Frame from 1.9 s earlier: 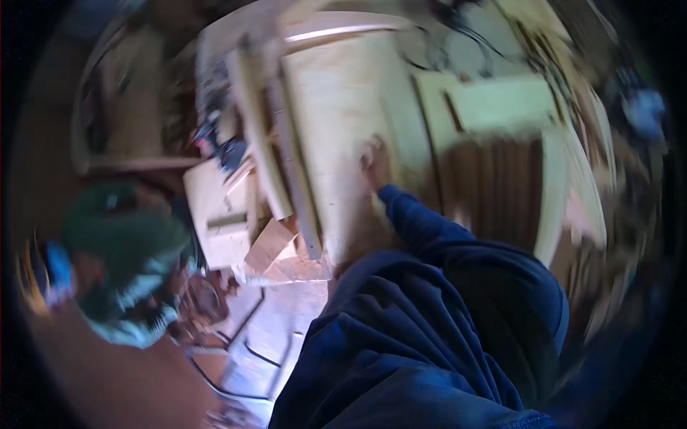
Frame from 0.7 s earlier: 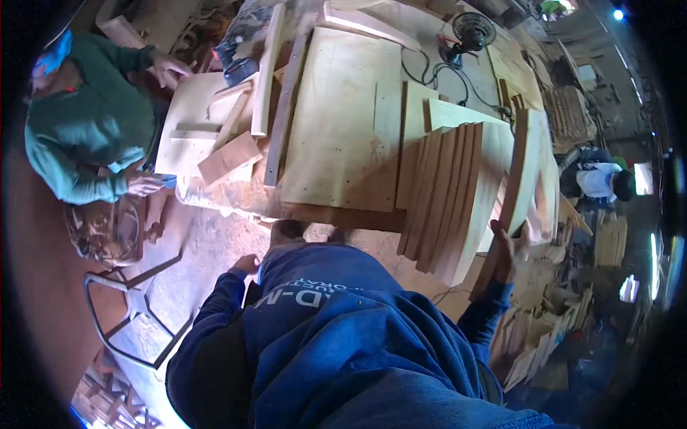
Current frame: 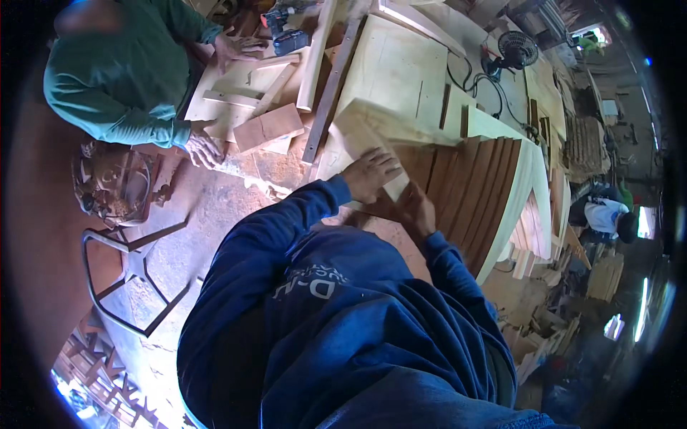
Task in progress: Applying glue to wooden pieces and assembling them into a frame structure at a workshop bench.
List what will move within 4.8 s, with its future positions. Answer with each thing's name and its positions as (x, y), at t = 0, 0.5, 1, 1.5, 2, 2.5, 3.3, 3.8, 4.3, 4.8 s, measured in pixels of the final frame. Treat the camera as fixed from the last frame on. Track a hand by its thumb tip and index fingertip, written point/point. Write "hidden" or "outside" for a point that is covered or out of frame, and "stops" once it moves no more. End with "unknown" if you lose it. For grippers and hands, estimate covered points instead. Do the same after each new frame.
V-shaped wooden leg assembly: (374, 134) (352, 135) (348, 129) (347, 126) (350, 115) (348, 109) (350, 107) (350, 102) (353, 94) (354, 89)
plywood saw sled with fence: (392, 86) (392, 86) (392, 86) (392, 86) (390, 126) (392, 118) (395, 117) (396, 113) (397, 106) (399, 100)
left hand: (375, 197)/(399, 169) (362, 192)/(377, 157) (363, 190)/(374, 152) (371, 168)/(373, 149) (376, 149)/(372, 142) (381, 134)/(374, 108) (379, 121)/(378, 97) (381, 113)/(380, 91) (383, 108)/(381, 85) (386, 103)/(383, 80)
right hand: (388, 206)/(409, 182) (384, 204)/(398, 176) (375, 202)/(390, 173) (372, 187)/(382, 166) (379, 178)/(382, 158) (380, 178)/(384, 152) (387, 170)/(386, 145) (388, 162)/(389, 137) (391, 155)/(392, 130) (392, 151)/(393, 124)

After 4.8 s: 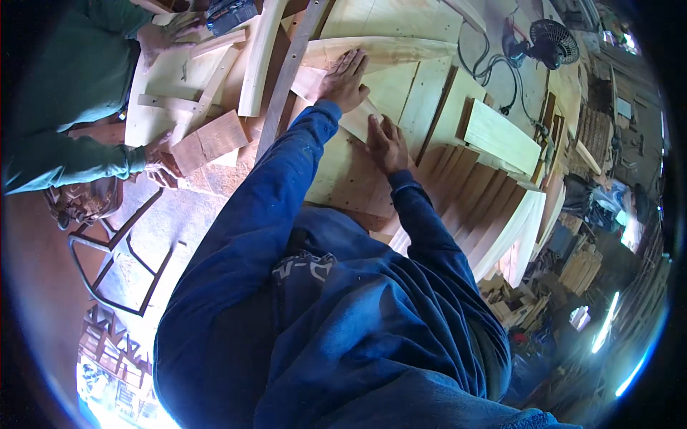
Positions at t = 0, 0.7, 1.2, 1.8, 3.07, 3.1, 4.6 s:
V-shaped wooden leg assembly: (327, 61) (332, 50) (335, 42) (339, 29) (352, 2) (351, 2) (552, 128)
plywood saw sled with fence: (383, 86) (386, 77) (387, 73) (388, 64) (372, 87) (370, 88) (360, 97)
left hand: (365, 86)/(365, 56) (369, 75)/(369, 45) (372, 68)/(371, 38) (376, 53)/(376, 25) (396, 28)/(391, 2) (401, 31)/(395, 4) unknown
right hand: (367, 146)/(372, 116) (376, 127)/(376, 104) (369, 124)/(378, 95) (373, 108)/(384, 81) (384, 72)/(397, 48) (385, 69)/(397, 45) (454, 295)/(463, 220)

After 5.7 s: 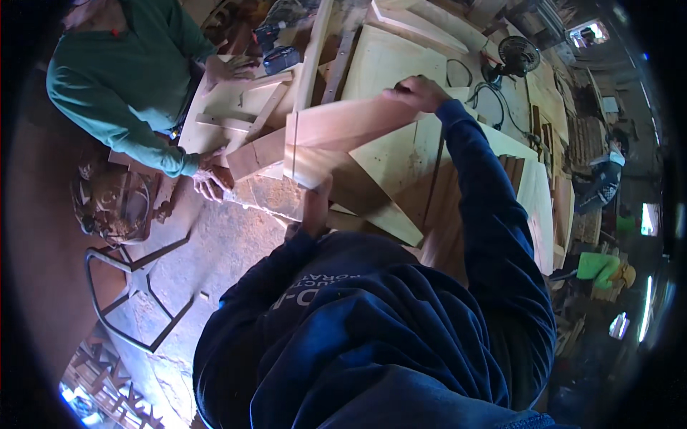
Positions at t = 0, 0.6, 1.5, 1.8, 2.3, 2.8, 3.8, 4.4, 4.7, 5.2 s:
V-shaped wooden leg assembly: (331, 137) (351, 165) (344, 157) (347, 155) (342, 153) (343, 151) (345, 145) (346, 138) (346, 138) (352, 142)
left hand: (332, 183)/(332, 183) (349, 211)/(345, 215) (367, 199)/(371, 190) (366, 196)/(371, 189) (374, 181)/(369, 149) (373, 180)/(368, 146) (374, 173)/(372, 139) (374, 161)/(373, 129) (371, 162)/(377, 136) (368, 184)/(373, 162)
right hand: (384, 95)/(399, 99) (387, 131)/(394, 131) (395, 133)/(400, 135) (395, 131)/(400, 134) (395, 132)/(401, 134) (395, 129)/(400, 132) (397, 123)/(402, 128) (397, 122)/(402, 123) stops

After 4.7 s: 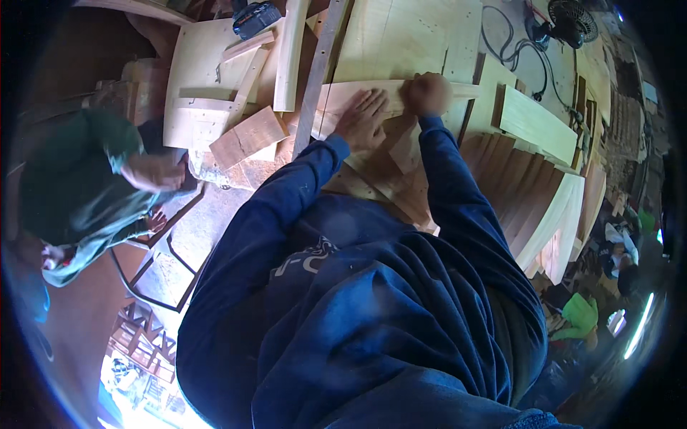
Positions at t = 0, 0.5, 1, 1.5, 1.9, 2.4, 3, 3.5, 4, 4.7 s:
V-shaped wooden leg assembly: (350, 101) (357, 105) (361, 104) (360, 103) (361, 98) (362, 92) (363, 77) (369, 66) (367, 58) (370, 48)
plywood saw sled with fence: (395, 62) (395, 62) (395, 62) (380, 68) (378, 71) (381, 75) (392, 92) (394, 91) (396, 91) (394, 103)
left hand: (379, 133)/(387, 101) (376, 157)/(382, 132) (369, 154)/(377, 133) (369, 156)/(376, 133) (371, 149)/(379, 128) (372, 144)/(379, 122) (376, 126)/(383, 106) (379, 114)/(385, 94) (381, 105)/(388, 86) (383, 92)/(391, 72)
right hand: (415, 76)/(421, 81) (416, 77)/(423, 80) (406, 78)/(411, 78) (407, 80)/(412, 81) (408, 73)/(413, 73) (409, 66)/(413, 69) (411, 53)/(416, 54) (413, 42)/(418, 45) (415, 35)/(420, 38) (417, 25)/(422, 28)

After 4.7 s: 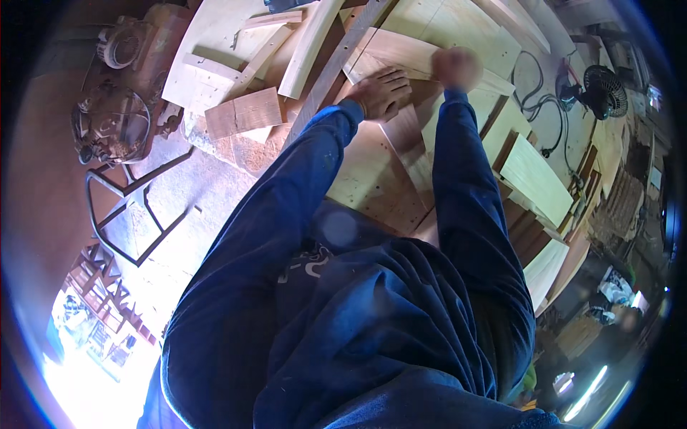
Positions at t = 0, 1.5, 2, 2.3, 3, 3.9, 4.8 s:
V-shaped wooden leg assembly: (395, 57) (402, 45) (402, 42) (405, 40) (409, 36) stops
left hand: (394, 104)/(409, 87) (406, 93)/(417, 73) (408, 90)/(419, 71) (409, 87)/(420, 68) (412, 79)/(423, 64) stops
right hand: (450, 48)/(454, 52) (456, 37)/(460, 42) (457, 35)/(461, 39) (459, 34)/(462, 37) (460, 29)/(464, 34) stops

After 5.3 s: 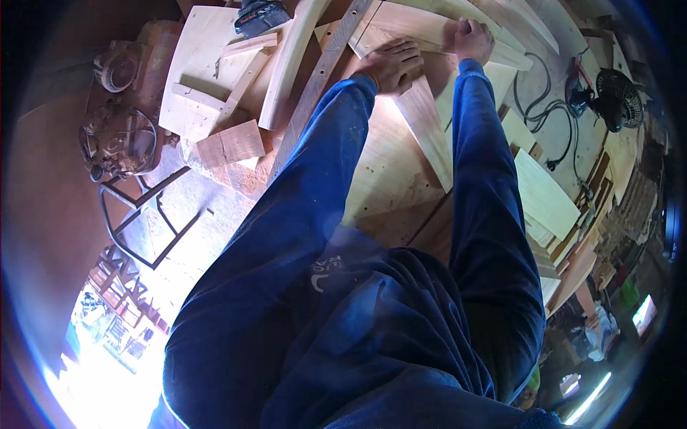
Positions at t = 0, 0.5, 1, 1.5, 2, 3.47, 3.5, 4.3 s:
V-shaped wooden leg assembly: (406, 30) (409, 27) (408, 33) (411, 28) (419, 18) hidden hidden hidden
V-shaped wooden leg assembly: (549, 287) (549, 287) (549, 287) (549, 287) (549, 287) (549, 287) (549, 287) (509, 291)
plywood saw sled with fence: (399, 123) (401, 120) (387, 129) (364, 126) (376, 123) (386, 117) (389, 122) (372, 156)
left hand: (407, 74)/(420, 59) (410, 71)/(420, 54) (368, 83)/(379, 71) (327, 109)/(319, 79) (315, 106)/(318, 81) (317, 104)/(322, 79) (318, 103)/(323, 78) (290, 185)/(298, 174)
right hand: (460, 18)/(465, 22) (456, 15)/(464, 15) (394, 78)/(426, 62) (397, 75)/(426, 52) (412, 70)/(452, 50) (388, 112)/(407, 105) (370, 140)/(387, 133) (443, 305)/(480, 325)

